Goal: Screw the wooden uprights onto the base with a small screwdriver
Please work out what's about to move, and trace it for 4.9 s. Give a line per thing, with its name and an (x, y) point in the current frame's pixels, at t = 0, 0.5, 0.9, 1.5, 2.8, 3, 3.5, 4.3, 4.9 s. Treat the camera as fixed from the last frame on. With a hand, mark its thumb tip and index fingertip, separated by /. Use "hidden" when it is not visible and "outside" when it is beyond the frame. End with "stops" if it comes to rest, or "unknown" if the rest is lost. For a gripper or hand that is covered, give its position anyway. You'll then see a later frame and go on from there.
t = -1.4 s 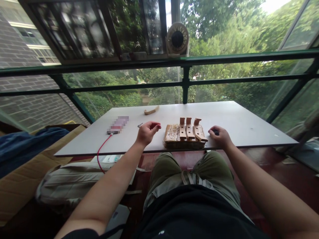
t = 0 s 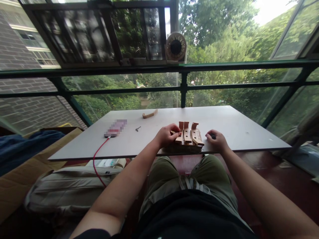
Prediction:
small black-handled screwdriver: (213, 137) (213, 137) (218, 135) (190, 114) (179, 116) (179, 116) (178, 117) (178, 119) (178, 121)
right hand: (206, 135)/(207, 137) (207, 135)/(207, 137) (213, 135)/(212, 132) (186, 118)/(190, 116) (178, 122)/(178, 115) (179, 123)/(177, 115) (177, 123)/(176, 115) (176, 127)/(175, 119) (176, 130)/(177, 130)

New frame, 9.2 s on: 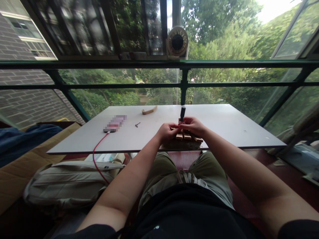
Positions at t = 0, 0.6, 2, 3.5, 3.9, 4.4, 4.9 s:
right hand: (180, 127)/(180, 125) (180, 127)/(180, 127) (185, 114)/(176, 107) (173, 113)/(182, 114) (180, 118)/(175, 115) (178, 118)/(183, 115) (181, 120)/(177, 116)

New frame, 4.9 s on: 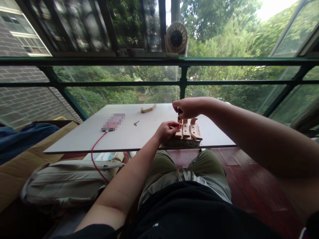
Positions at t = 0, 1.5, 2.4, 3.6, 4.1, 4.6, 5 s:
right hand: (181, 117)/(177, 113) (182, 116)/(176, 112) (178, 120)/(186, 116) (176, 120)/(182, 119) (181, 120)/(177, 116) (180, 119)/(188, 118) (179, 120)/(188, 118)

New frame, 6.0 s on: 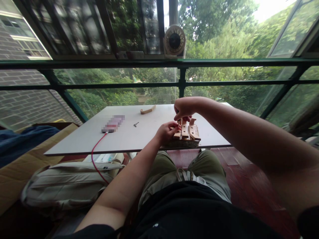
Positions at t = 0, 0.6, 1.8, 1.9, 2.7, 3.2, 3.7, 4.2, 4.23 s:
right hand: (176, 122)/(183, 122) (175, 122)/(179, 122) (175, 118)/(183, 119) (175, 118)/(183, 119) (178, 121)/(179, 119) (175, 120)/(186, 120) (180, 120)/(171, 112) (177, 123)/(179, 120) (177, 123)/(179, 120)

